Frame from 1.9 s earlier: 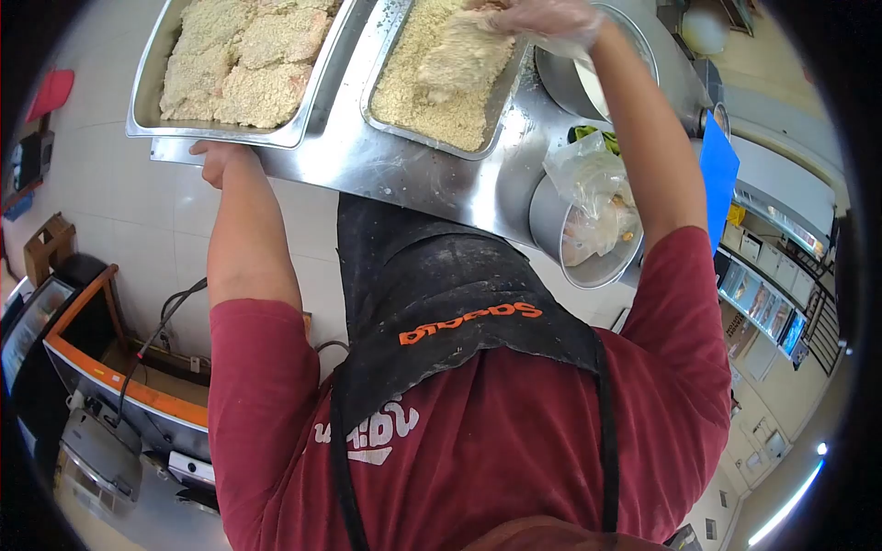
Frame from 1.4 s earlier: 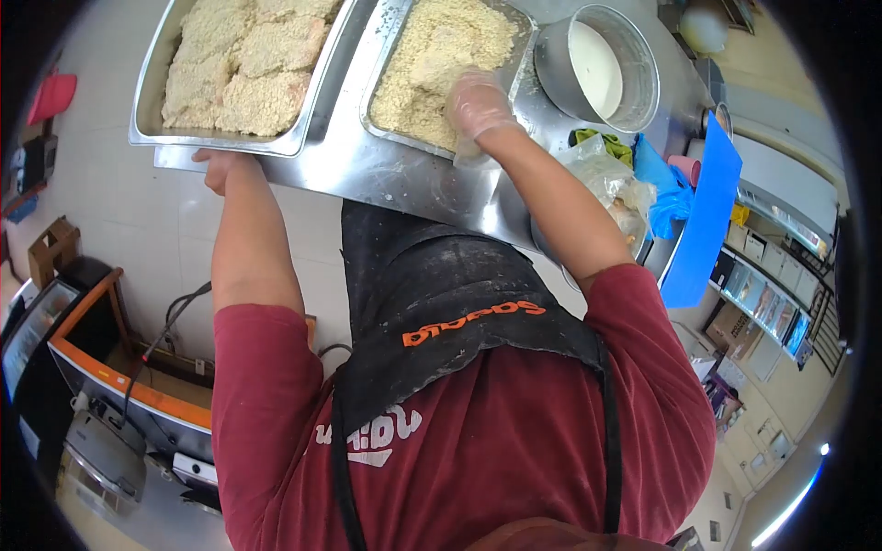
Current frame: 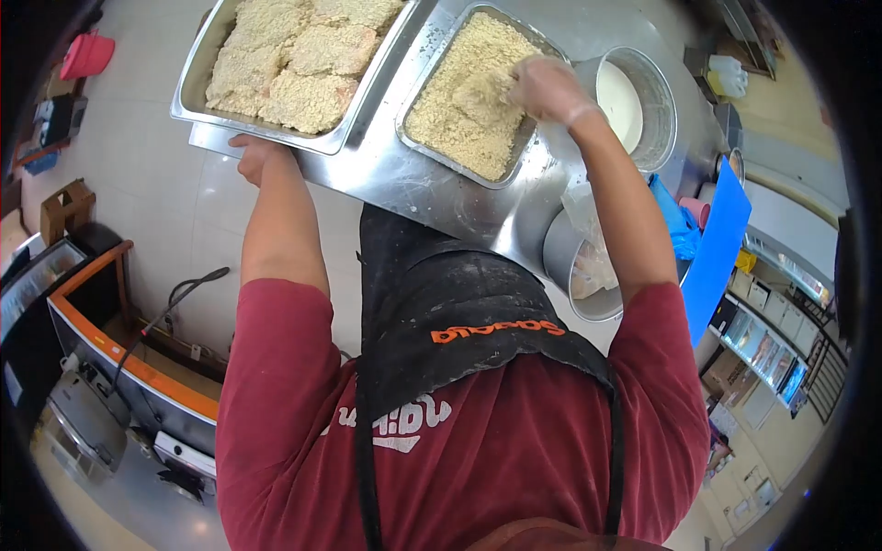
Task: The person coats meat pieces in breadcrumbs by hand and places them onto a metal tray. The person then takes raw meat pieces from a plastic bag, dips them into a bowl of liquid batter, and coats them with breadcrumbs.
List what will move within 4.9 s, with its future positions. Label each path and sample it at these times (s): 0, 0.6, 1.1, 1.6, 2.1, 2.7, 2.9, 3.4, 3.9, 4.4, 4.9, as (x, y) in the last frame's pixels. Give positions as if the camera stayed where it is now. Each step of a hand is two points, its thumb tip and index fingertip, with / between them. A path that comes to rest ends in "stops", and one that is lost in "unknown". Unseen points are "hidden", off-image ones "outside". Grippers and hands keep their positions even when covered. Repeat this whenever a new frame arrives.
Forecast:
breaded meat piece: (487, 94) outside outside outside outside outside stops
clear plastic bag of raw meat: (593, 251) (593, 251) (593, 251) (593, 251) (593, 251) (593, 251) (593, 251) (669, 292) (650, 260) (644, 269) (664, 291)
left hand: (236, 151)/(268, 164) (231, 140)/(263, 159) (232, 140)/(262, 160) (229, 139)/(261, 159) (229, 141)/(261, 158) (238, 141)/(262, 161) (235, 139)/(258, 155) (255, 145)/(282, 148) (256, 151)/(273, 172) (262, 149)/(286, 171) (264, 145)/(282, 165)
right hand: (513, 95)/(523, 82) outside outside outside outside (672, 56)/(661, 50) (686, 263)/(682, 261) (619, 273)/(617, 268) (579, 263)/(578, 261) (566, 275)/(569, 275) (578, 275)/(575, 271)

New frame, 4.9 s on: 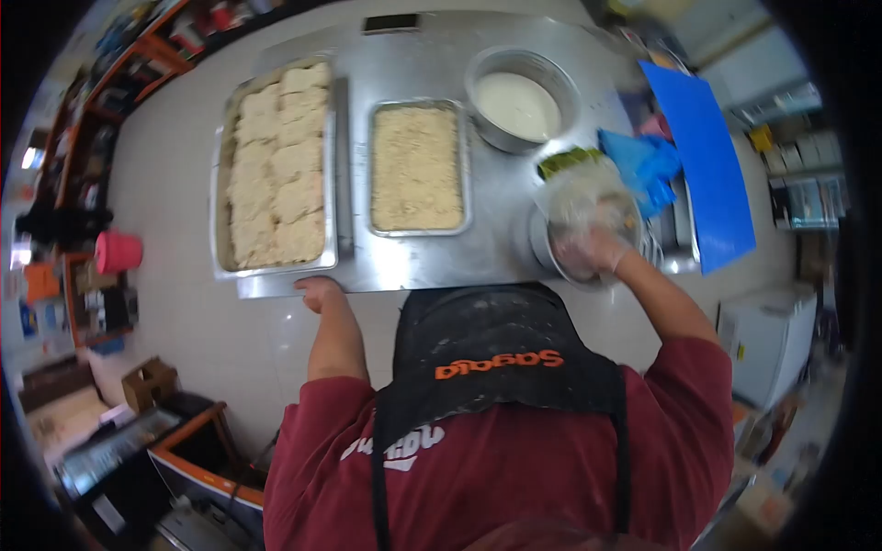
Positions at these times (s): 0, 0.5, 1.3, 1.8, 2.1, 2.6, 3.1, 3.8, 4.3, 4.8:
meat piece: hidden (593, 217) (631, 254) (666, 212) (602, 220) (574, 216) (579, 218) (574, 226) (593, 223) (594, 217)
clear plastic bag of raw meat: (590, 209) (618, 221) (625, 226) (625, 225) (596, 223) (588, 222) (589, 231) (602, 223) (592, 239) (594, 233)
left hand: (294, 282)/(316, 293) (310, 277)/(327, 296) (601, 271)/(608, 236) (588, 271)/(596, 231) (518, 295)/(513, 259) (453, 300)/(442, 277) (410, 318)/(399, 303) (369, 341)/(363, 335) (367, 358)/(361, 356) (366, 364)/(362, 361)
right hand: (569, 257)/(568, 256) (627, 219)/(616, 213) (650, 256)/(643, 245) (656, 247)/(670, 227) (598, 250)/(602, 228) (577, 234)/(588, 218) (591, 202)/(598, 197) (573, 231)/(585, 232) (609, 219)/(603, 211) (609, 207)/(614, 201)

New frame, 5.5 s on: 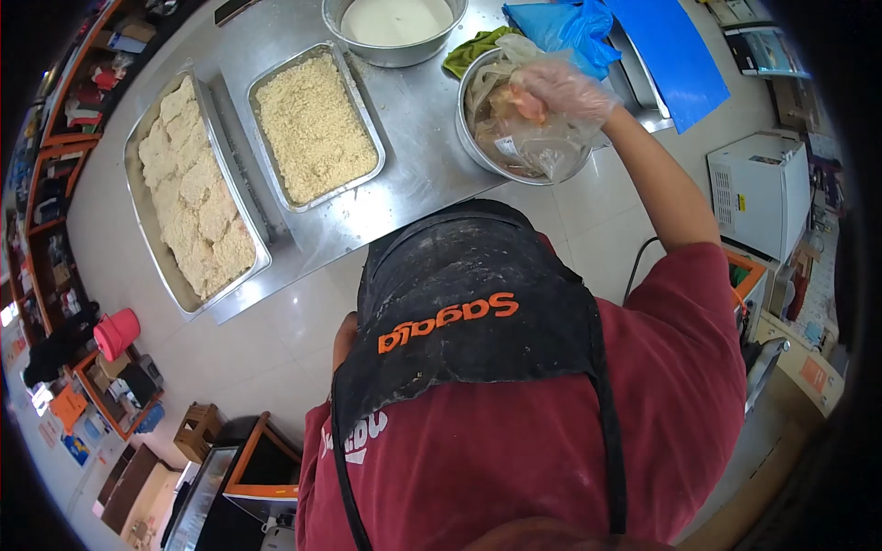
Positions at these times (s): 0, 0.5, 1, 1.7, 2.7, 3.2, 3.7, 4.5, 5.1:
meat piece: (521, 103) (528, 100) (511, 103) (517, 105) (516, 105) (508, 57) outside (378, 22) outside
left hand: (370, 336)/(365, 335) (369, 330)/(365, 329) (375, 332)/(371, 331) (377, 328)/(374, 327) (369, 310)/(367, 309) (284, 300)/(301, 284) (265, 301)/(284, 289) (258, 300)/(283, 287) (259, 290)/(285, 292)
right hand: (517, 87)/(512, 86) (544, 83)/(553, 75) (522, 119)/(512, 111) (538, 90)/(537, 86) (537, 94)/(542, 92) (523, 25)/(531, 35) outside (398, 0)/outside outside

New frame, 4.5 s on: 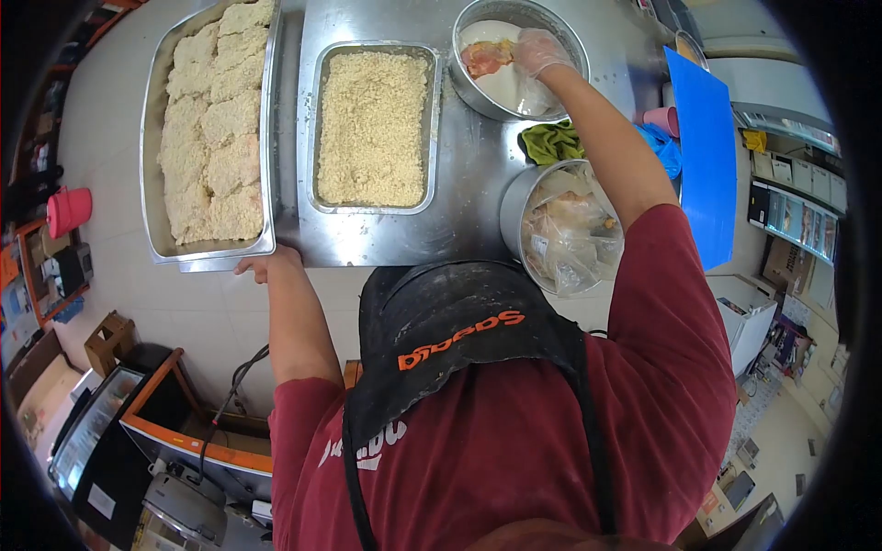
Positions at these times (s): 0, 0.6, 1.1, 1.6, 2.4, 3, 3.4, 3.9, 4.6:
meat piece: (488, 56) (501, 36) (500, 73) (525, 36) (541, 54) (546, 44) (462, 80) (368, 139) (361, 142)
left hand: (238, 272)/(265, 265) (242, 261)/(264, 270) (254, 252)/(255, 277) (237, 270)/(265, 265) (207, 281)/(227, 257) (195, 275)/(222, 265) stops
right hand: (520, 49)/(521, 45) (526, 24)/(535, 30) (499, 92)/(509, 87) (542, 18)/(557, 19) (572, 32)/(585, 33) (582, 39)/(594, 36) (516, 48)/(525, 49) (399, 101)/(379, 67) (336, 153)/(337, 93)

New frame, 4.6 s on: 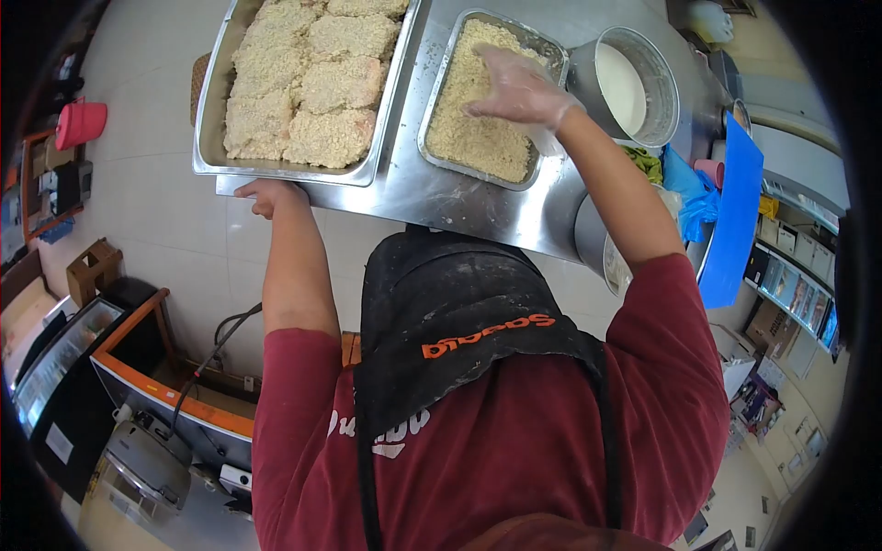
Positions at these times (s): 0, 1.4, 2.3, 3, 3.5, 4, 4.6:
right hand: (472, 108)/(483, 54) (484, 141)/(508, 115) (489, 54)/(491, 28) (474, 89)/(509, 64) (449, 93)/(485, 61) (487, 47)/(491, 35) (478, 110)/(502, 79)

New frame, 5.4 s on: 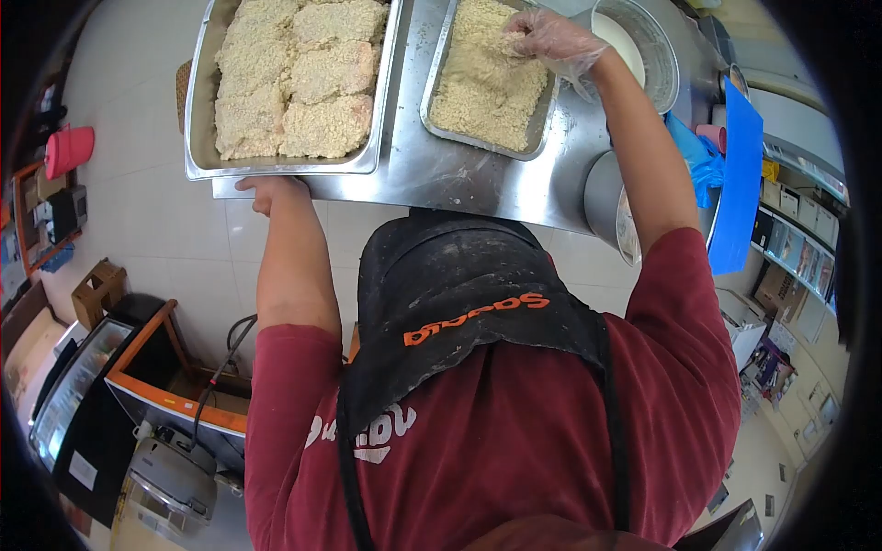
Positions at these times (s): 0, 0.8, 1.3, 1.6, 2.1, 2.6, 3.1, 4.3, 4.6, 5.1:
meat piece: (488, 77) (491, 76) (487, 77) (491, 78) (493, 81) (492, 76) (488, 82) (494, 86) (491, 100) (516, 86)
right hand: (512, 48)/(504, 40) (475, 109)/(516, 76) (495, 43)/(515, 25) (476, 100)/(512, 64) (484, 54)/(501, 28) (471, 61)/(478, 33) (446, 99)/(474, 56) (478, 70)/(493, 62) (480, 107)/(490, 95) (533, 69)/(533, 65)

